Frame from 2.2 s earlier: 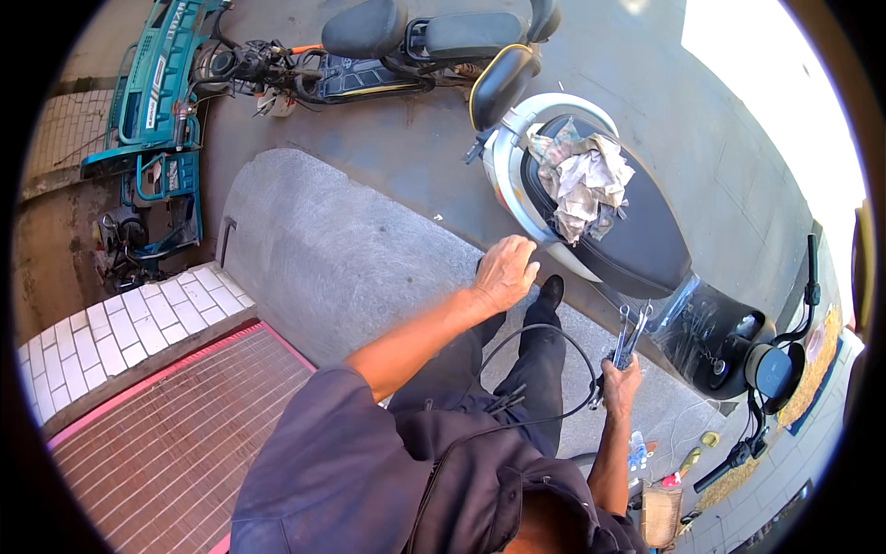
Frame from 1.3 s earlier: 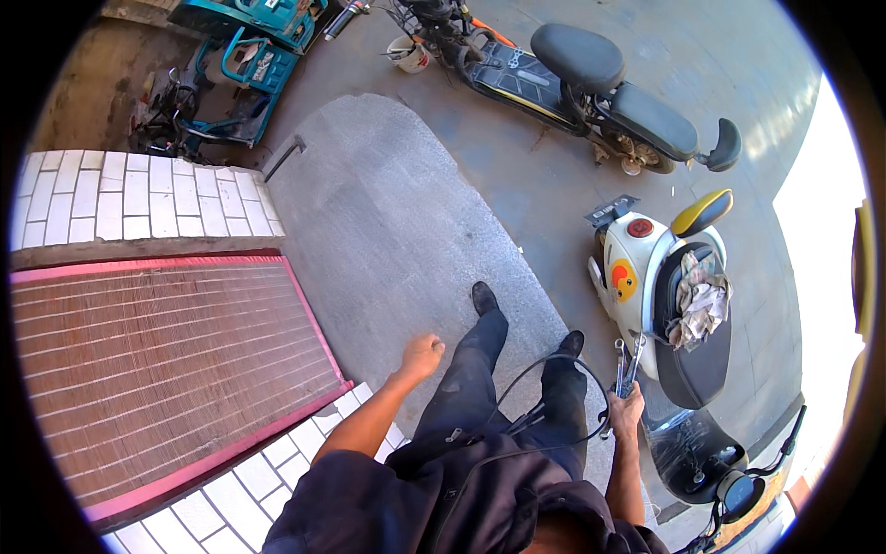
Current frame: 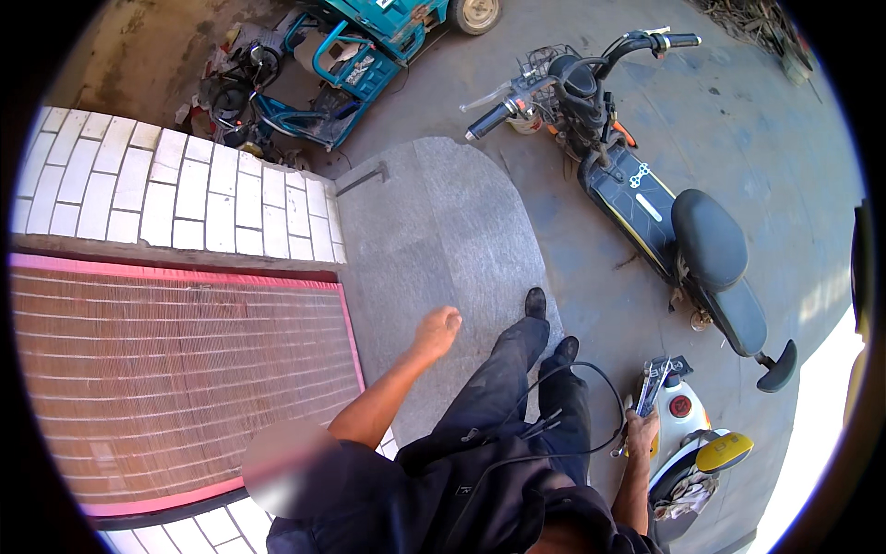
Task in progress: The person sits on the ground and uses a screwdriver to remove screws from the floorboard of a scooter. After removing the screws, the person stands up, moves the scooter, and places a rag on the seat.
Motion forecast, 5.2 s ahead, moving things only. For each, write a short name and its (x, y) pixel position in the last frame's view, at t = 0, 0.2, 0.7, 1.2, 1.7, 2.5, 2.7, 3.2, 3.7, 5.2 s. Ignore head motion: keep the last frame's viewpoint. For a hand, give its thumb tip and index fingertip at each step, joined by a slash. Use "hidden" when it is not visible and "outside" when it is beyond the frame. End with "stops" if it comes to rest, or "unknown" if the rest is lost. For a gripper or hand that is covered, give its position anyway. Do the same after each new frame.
bunch of wrenches and a yellow-handled screwdriver: (647, 399) (651, 381) (648, 325) (646, 264) (644, 251) (640, 194) (646, 190) (645, 187) (644, 173) (646, 167)
left hand: (459, 318)/(455, 312) (456, 270)/(449, 259) (475, 135)/(453, 111) (504, 139)/(485, 122) (489, 134)/(472, 124) (485, 149)/(473, 134) (470, 153)/(460, 141) (450, 151)/(448, 140) (441, 151)/(438, 139) (437, 140)/(425, 136)
right hand: (632, 413)/(639, 410) (636, 399)/(643, 395) (635, 355)/(642, 353) (637, 299)/(643, 298) (632, 283)/(637, 283) (631, 225)/(633, 226) (635, 222)/(637, 224) (630, 210)/(635, 218) (631, 189)/(638, 199) (630, 194)/(638, 196)

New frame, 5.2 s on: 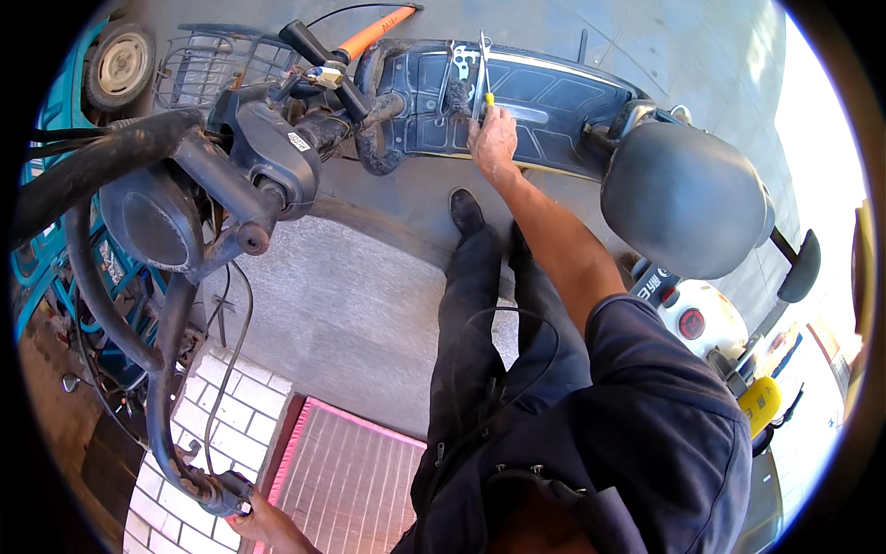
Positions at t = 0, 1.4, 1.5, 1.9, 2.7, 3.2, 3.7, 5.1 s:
bunch of wrenches and a yellow-handled screwdriver: (476, 86) (540, 167) stops
crumpled white rag: hidden (740, 406) (740, 406) (740, 406) (716, 417) (726, 399) (723, 399) (701, 407)
left hand: (234, 475)/(226, 481) (415, 318)/(393, 296) (419, 306)/(395, 288) (483, 280)/(449, 269) (764, 319)/(761, 297) (786, 353)/(787, 344) (780, 371)/(771, 368) (782, 398)/(759, 392)
right hand: (473, 120)/(487, 111) (594, 385)/(581, 378) (615, 396)/(600, 386) (666, 413)/(661, 414) (707, 413)/(706, 415) (716, 397)/(723, 398) (715, 399)/(721, 399) (714, 407)/(701, 404)

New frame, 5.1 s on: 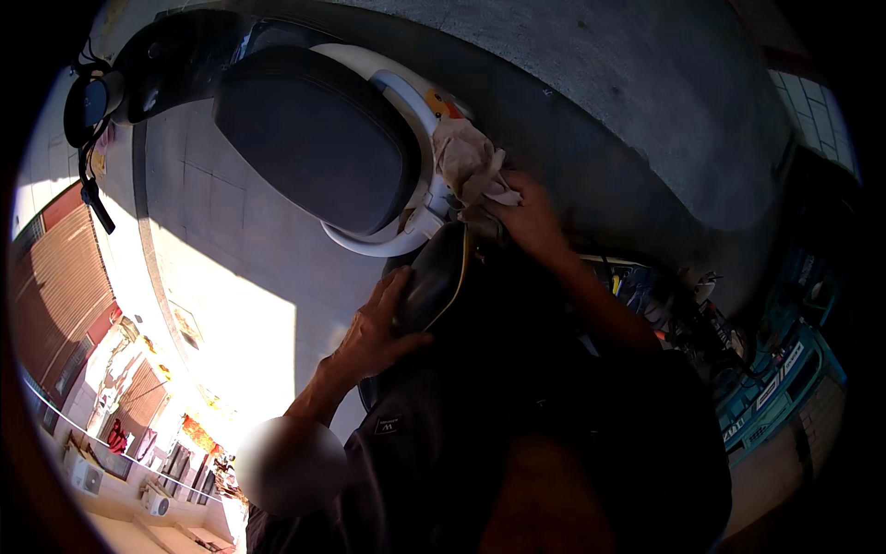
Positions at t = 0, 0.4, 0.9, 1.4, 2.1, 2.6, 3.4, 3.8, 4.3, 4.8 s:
crumpled white rag: (469, 162) (468, 215) (489, 165) (514, 157) (562, 199) (536, 202) (531, 317) (536, 316) (542, 303) (529, 305)
left hand: (431, 340)/(406, 268) (434, 314)/(411, 241) (471, 277)/(442, 205) (493, 271)/(460, 194) (488, 283)/(469, 206) (482, 270)/(462, 203) (462, 280)/(456, 228) (458, 287)/(452, 221) (459, 287)/(453, 220) (406, 310)/(406, 236)
right hand: (479, 201)/(484, 177) (470, 257)/(470, 238) (492, 213)/(492, 192) (524, 208)/(508, 205) (534, 230)/(532, 218) (503, 218)/(509, 208) (511, 322)/(527, 324) (524, 322)/(541, 328) (532, 319)/(545, 315) (517, 309)/(525, 307)

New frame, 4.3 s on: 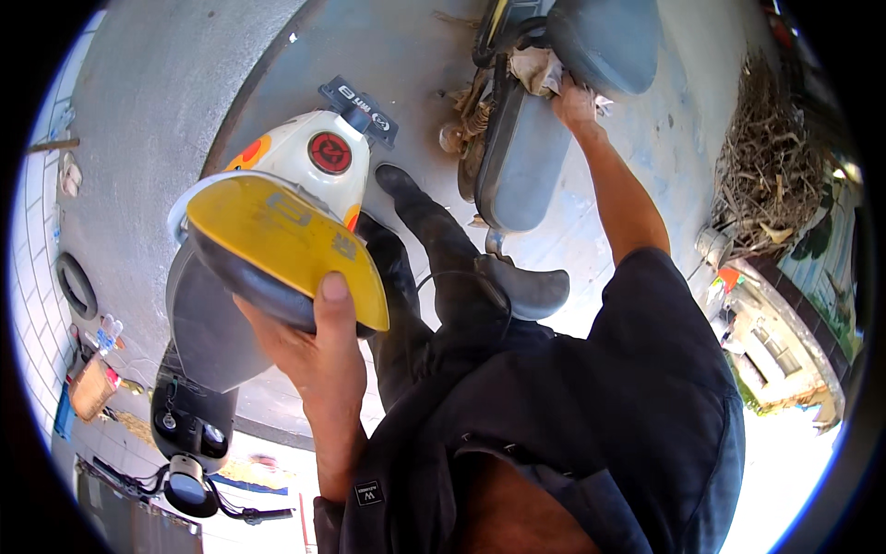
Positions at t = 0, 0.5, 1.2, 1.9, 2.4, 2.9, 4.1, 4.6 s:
crumpled white rag: (545, 75) (521, 96) (503, 157) (477, 241) hidden hidden hidden hidden
white scooter with black seat and yellow backrest: (219, 332) (219, 332) (214, 378) (238, 323) (232, 323) (228, 323) (227, 325) (218, 346)
left hand: (325, 270)/(254, 237) (353, 362)/(271, 308) (276, 511)/(281, 511) (264, 498)/(272, 501) (262, 501)/(271, 505) (260, 502)/(268, 504) (267, 498)/(272, 501) (268, 493)/(273, 495)
right hand: (562, 95)/(562, 76) (519, 115)/(520, 103) (403, 239)/(407, 199) (322, 218)/(339, 180) (339, 151)/(350, 136) (351, 143)/(370, 94) (367, 130)/(394, 109) (375, 120)/(409, 113)

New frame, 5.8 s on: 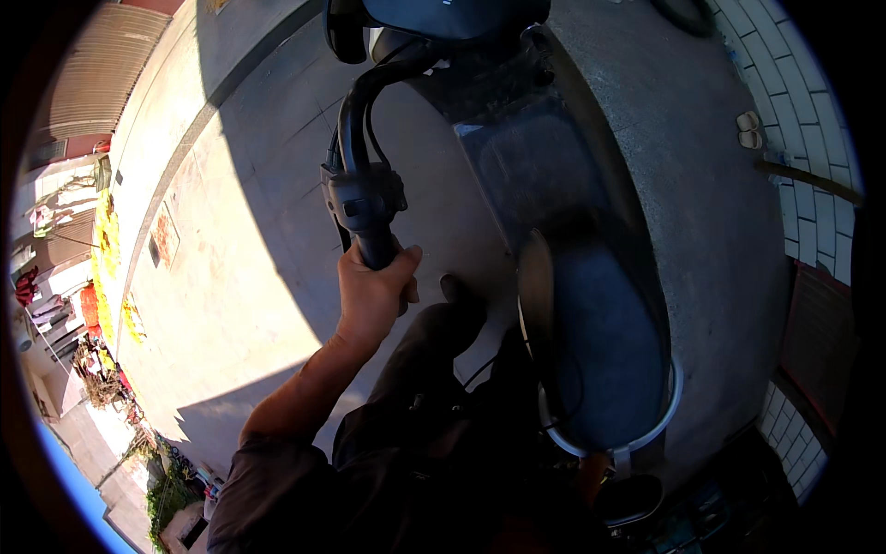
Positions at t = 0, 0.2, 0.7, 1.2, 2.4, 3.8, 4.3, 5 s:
white scooter with black seat and yellow backrest: (570, 256) (548, 234) (452, 173) (327, 122) (151, 184) (117, 282) (121, 319) (129, 366)
left hand: (412, 250)/(399, 258) (359, 222)/(347, 230) (248, 183)/(241, 191) (170, 165)/(171, 169) (115, 229)/(119, 233) (114, 328)/(116, 331) (113, 366)/(115, 368) (138, 423)/(139, 425)
right hand: (607, 443)/(602, 448) (606, 433)/(604, 438) (596, 397)/(603, 402) (554, 306)/(573, 309) (211, 164)/(219, 154) (130, 235)/(132, 229) (132, 247)/(134, 244) (135, 305)/(138, 299)

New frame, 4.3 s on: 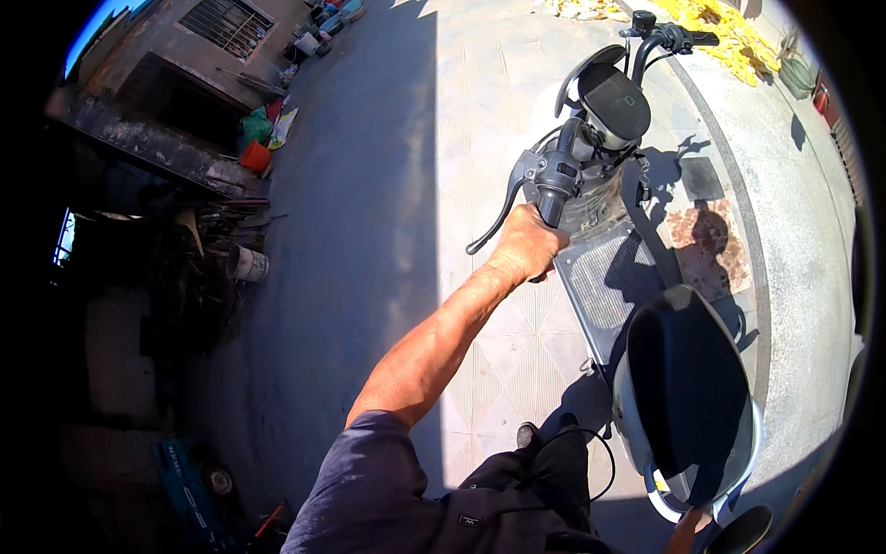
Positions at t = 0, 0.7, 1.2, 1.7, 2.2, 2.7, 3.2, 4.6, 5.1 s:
white scooter with black seat and yellow backrest: (664, 325) (532, 147) (458, 65) (417, 27) (392, 11) (385, 0) outside outside outside
left hand: (558, 237)/(549, 233) (368, 85)/(362, 79) (345, 40)/(341, 37) (338, 20)/(335, 19) (336, 6)/(335, 5) outside outside outside outside
right hand: (702, 480)/(697, 487) (655, 355)/(658, 376) (574, 221)/(578, 237) (501, 115)/(504, 126) (450, 58)/(454, 64) (429, 38)/(430, 42) (410, 12)/(410, 15) outside outside

